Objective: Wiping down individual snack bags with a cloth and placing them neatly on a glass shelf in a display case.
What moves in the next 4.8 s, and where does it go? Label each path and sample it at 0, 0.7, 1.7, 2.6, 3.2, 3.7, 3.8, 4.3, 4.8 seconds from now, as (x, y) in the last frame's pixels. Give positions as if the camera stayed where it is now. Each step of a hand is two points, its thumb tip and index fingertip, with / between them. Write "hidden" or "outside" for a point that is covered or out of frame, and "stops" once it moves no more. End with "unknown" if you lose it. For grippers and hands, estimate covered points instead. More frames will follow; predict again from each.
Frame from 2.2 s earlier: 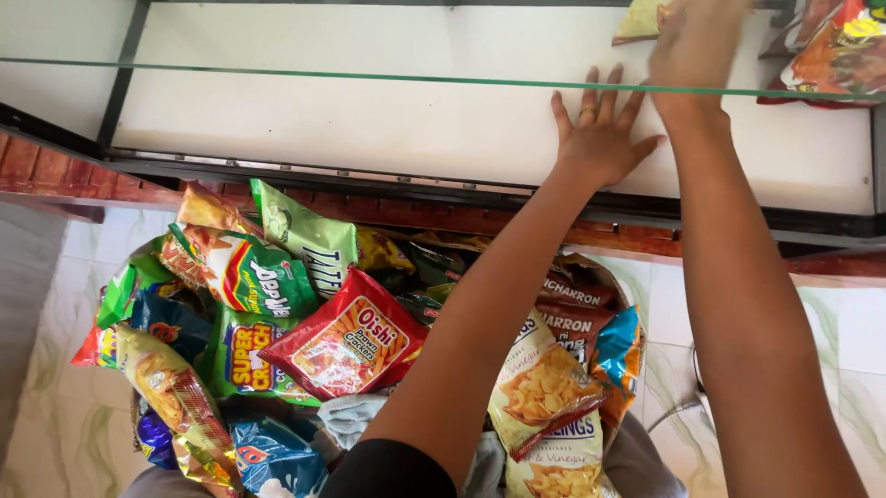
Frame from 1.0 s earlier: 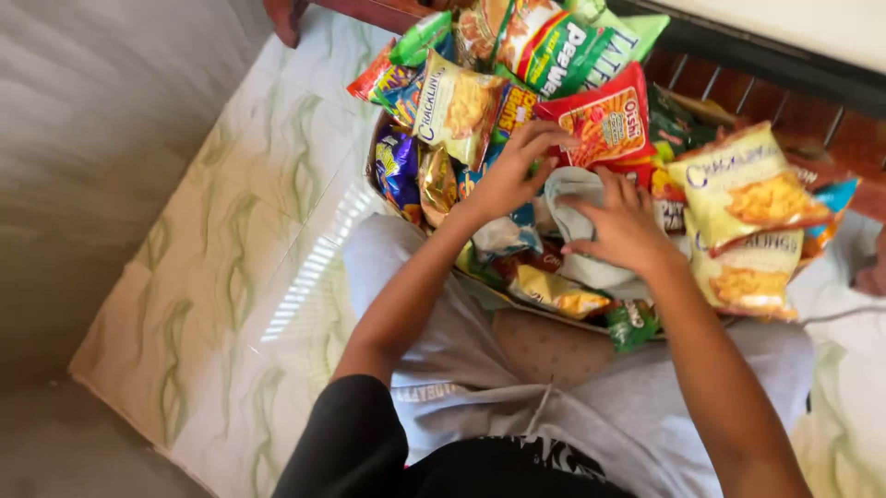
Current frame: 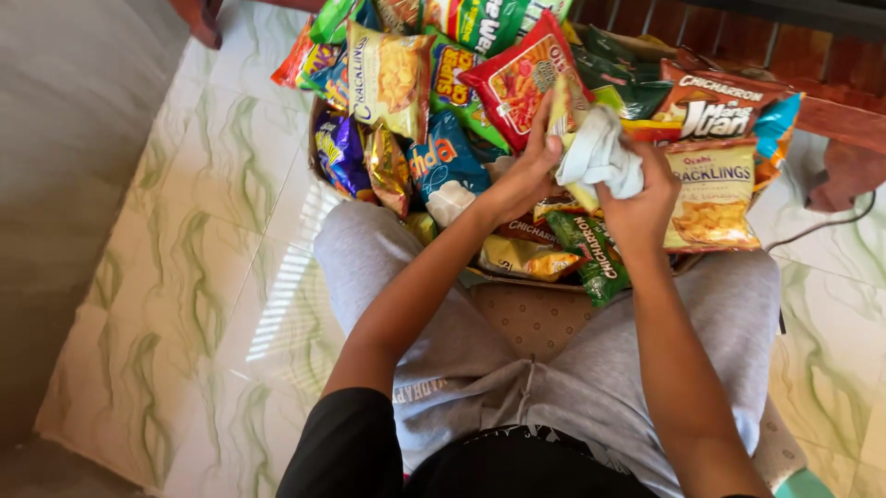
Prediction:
pale blue-grey cloth: (599, 152) (522, 183) (563, 211) (591, 205) (598, 120) (623, 157) (607, 160) (653, 193) (673, 135)
yellow Oishi Cracklings bag: (570, 131) (544, 138) (542, 152) (552, 153) (555, 146) (551, 149) (553, 138) (609, 133) (570, 136)
left hand: (549, 136)/(553, 95) (486, 109)/(554, 121) (497, 109)/(560, 119) (506, 109)/(565, 128) (519, 106)/(573, 125) (513, 111)/(556, 123) (520, 105)/(582, 127) (564, 160)/(559, 97) (564, 152)/(564, 135)
right hand: (598, 174)/(622, 137) (540, 207)/(539, 179) (578, 235)/(557, 213) (627, 225)/(581, 204) (590, 151)/(592, 126) (636, 155)/(628, 141) (610, 161)/(615, 145) (639, 171)/(639, 140) (634, 156)/(643, 140)

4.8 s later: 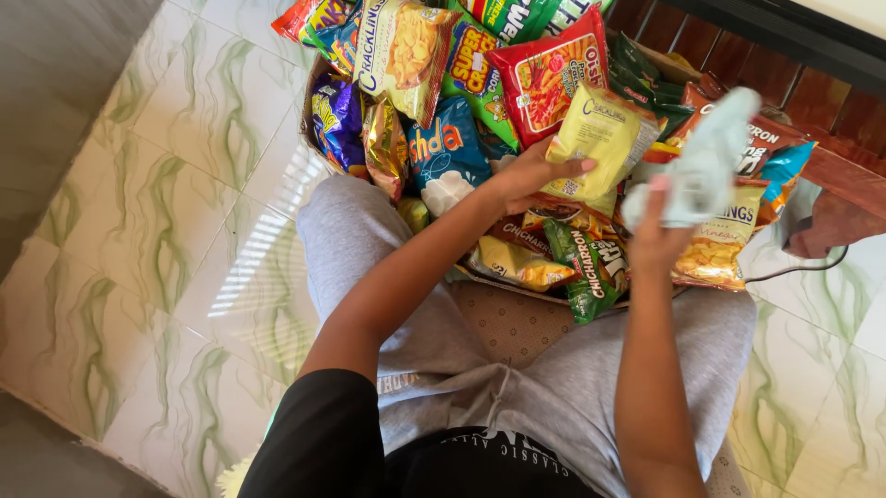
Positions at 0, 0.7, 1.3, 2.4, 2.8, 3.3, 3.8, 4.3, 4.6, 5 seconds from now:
pale blue-grey cloth: (703, 166) (592, 225) (612, 191) (570, 221) (609, 144) (554, 196) (664, 158) (683, 212) (713, 182) (585, 160)
yellow Oishi Cracklings bag: (598, 149) (587, 143) (591, 143) (592, 143) (579, 146) (592, 131) (598, 131) (640, 155) (628, 156) (627, 125)
left hand: (591, 164)/(589, 146) (560, 117)/(581, 141) (561, 116)/(583, 142) (565, 116)/(592, 142) (569, 118)/(597, 139) (557, 113)/(596, 142) (555, 108)/(605, 124) (597, 159)/(587, 81) (598, 177)/(608, 146) (586, 173)/(588, 105)
right hand: (662, 182)/(672, 166) (597, 237)/(589, 206) (610, 206)/(606, 185) (572, 228)/(571, 213) (578, 174)/(623, 132) (544, 229)/(527, 205) (661, 173)/(681, 156) (673, 182)/(688, 152) (674, 172)/(714, 159) (566, 196)/(628, 141)

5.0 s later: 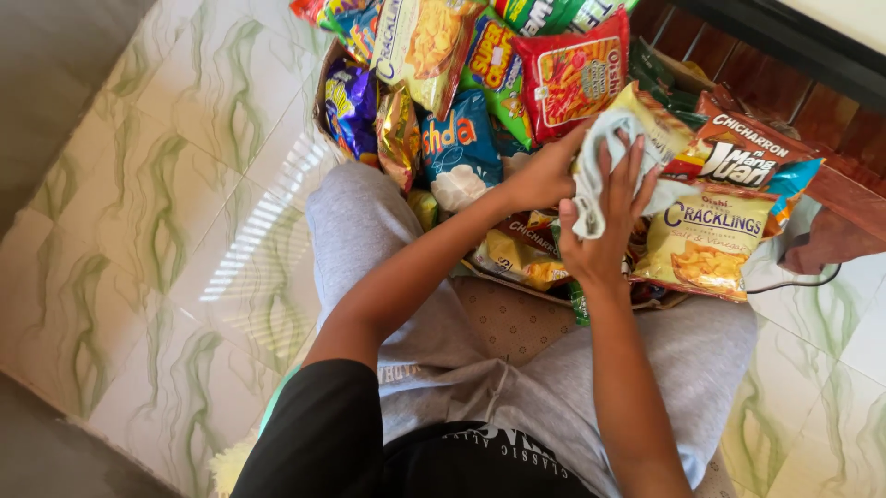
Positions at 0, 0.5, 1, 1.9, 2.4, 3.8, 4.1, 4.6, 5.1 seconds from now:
pale blue-grey cloth: (602, 163) (569, 180) (586, 196) (586, 196) (586, 196) (586, 196) (586, 196) (631, 180) (736, 179)
yellow Oishi Cracklings bag: (644, 131) (571, 85) (619, 91) outside outside outside hidden hidden hidden
yellow Oishi Cracklings bag: (706, 238) (706, 238) (706, 238) (706, 238) (706, 238) (706, 238) (706, 238) (706, 238) (690, 225)
left hand: (595, 178)/(603, 110) (558, 85)/(544, 51) (602, 106)/(586, 70) (867, 25)/outside outside (790, 101)/(799, 55) (680, 117)/(710, 72) (640, 142)/(656, 76) (647, 179)/(650, 121)
right hand: (580, 197)/(645, 147) (547, 211)/(577, 159) (724, 207)/(721, 166) (797, 102)/(830, 77) (806, 86)/outside (885, 102)/outside (839, 113)/(826, 110) (622, 192)/(633, 158) (679, 223)/(731, 161)

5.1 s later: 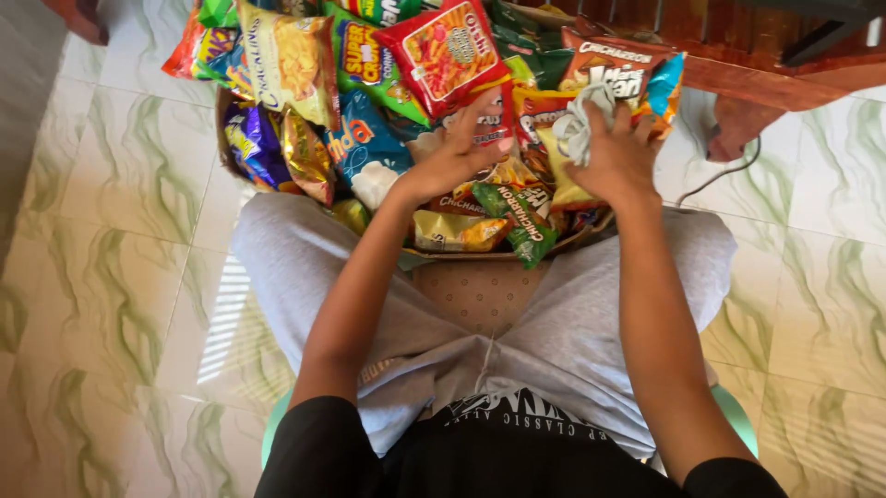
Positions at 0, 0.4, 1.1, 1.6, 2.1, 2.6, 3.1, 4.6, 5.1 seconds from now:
pale blue-grey cloth: (584, 122) (588, 63) (497, 113) (598, 86) (537, 82) (585, 92) (570, 99) (520, 125) (608, 103)
yellow Oishi Cracklings bag: (570, 173) (540, 111) (488, 129) (518, 140) (502, 139) (522, 119) (514, 133) (489, 125) (509, 125)
left hand: (508, 145)/(499, 90) (510, 126)/(523, 108) (515, 156)/(505, 110) (514, 163)/(513, 123) (516, 160)/(509, 111) (518, 158)/(503, 88) (510, 176)/(509, 108) (499, 158)/(478, 92) (507, 155)/(487, 92)
right hand: (566, 173)/(591, 102) (577, 96)/(573, 75) (502, 138)/(493, 94) (615, 86)/(615, 65) (534, 103)/(532, 70) (577, 89)/(586, 74) (582, 97)/(565, 84) (527, 137)/(518, 129) (640, 84)/(645, 76)

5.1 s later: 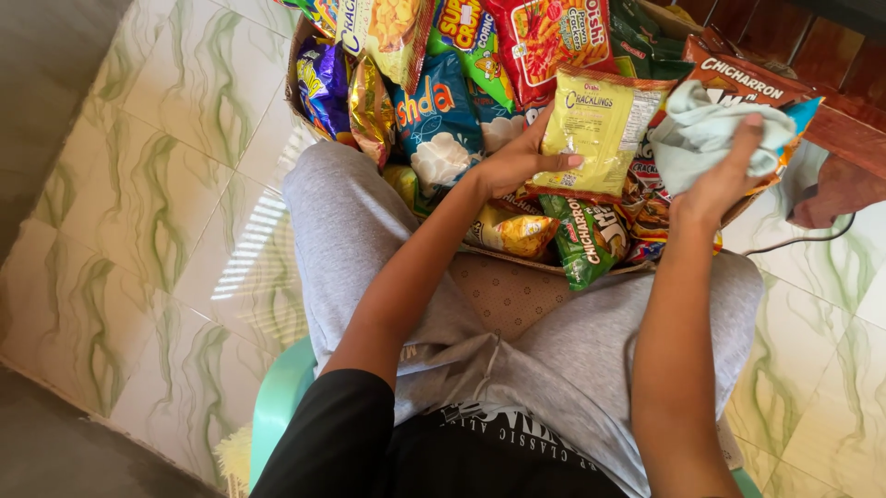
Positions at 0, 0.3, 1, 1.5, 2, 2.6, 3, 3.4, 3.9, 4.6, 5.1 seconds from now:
pale blue-grey cloth: (710, 136) (641, 132) (660, 109) (695, 111) (630, 124) (627, 129) (580, 177) (573, 189) (639, 172) (581, 162) (614, 192)
yellow Oishi Cracklings bag: (598, 136) (586, 137) (591, 139) (599, 143) (587, 139) (583, 129) (594, 118) (594, 118) (599, 123) (605, 113) (598, 128)
left hand: (580, 164)/(574, 92) (586, 169)/(584, 94) (583, 173)/(591, 106) (584, 172)/(583, 102) (590, 171)/(593, 109) (571, 119)/(576, 99) (560, 111)/(574, 102) stops
right hand: (748, 121)/(752, 114) (642, 149)/(647, 119) (651, 118)/(663, 84) (689, 128)/(703, 95) (611, 145)/(613, 117) (618, 145)/(621, 109) (590, 216)/(549, 183) (588, 222)/(542, 205) (646, 199)/(618, 169) (567, 187)/(549, 162) (636, 217)/(595, 201)

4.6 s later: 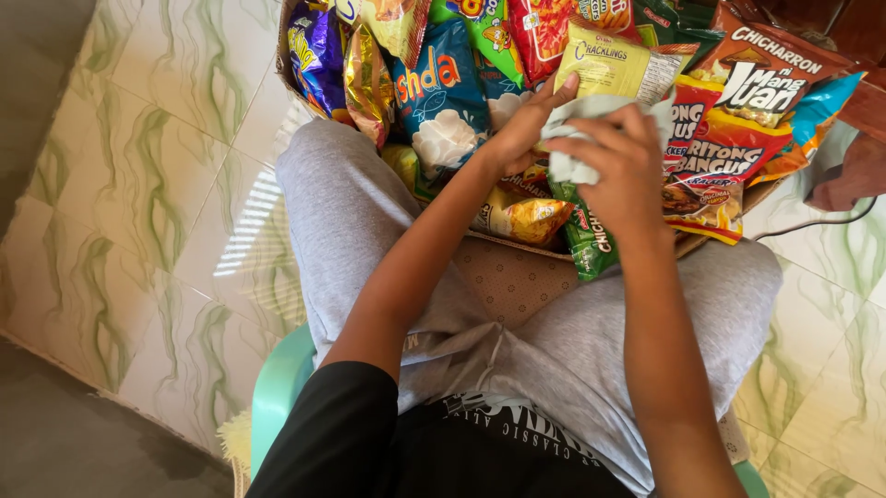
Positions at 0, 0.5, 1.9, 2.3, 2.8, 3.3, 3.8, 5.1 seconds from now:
pale blue-grey cloth: (588, 136) (624, 167) (637, 142) (613, 136) (583, 159) (671, 153) (579, 168) (643, 111)
yellow Oishi Cracklings bag: (616, 80) (608, 97) (607, 100) (609, 87) (619, 91) (615, 104) (625, 96) (616, 100)
left hand: (573, 78)/(588, 70) (573, 80)/(585, 66) (590, 101)/(588, 72) (587, 102)/(586, 72) (577, 78)/(588, 77) (574, 78)/(584, 72) (583, 83)/(597, 74) (589, 78)/(607, 72)
right hand: (573, 162)/(555, 136) (646, 194)/(603, 177) (647, 162)/(617, 129) (614, 165)/(586, 133) (585, 177)/(562, 154) (678, 181)/(645, 159) (585, 191)/(559, 173) (627, 146)/(627, 107)

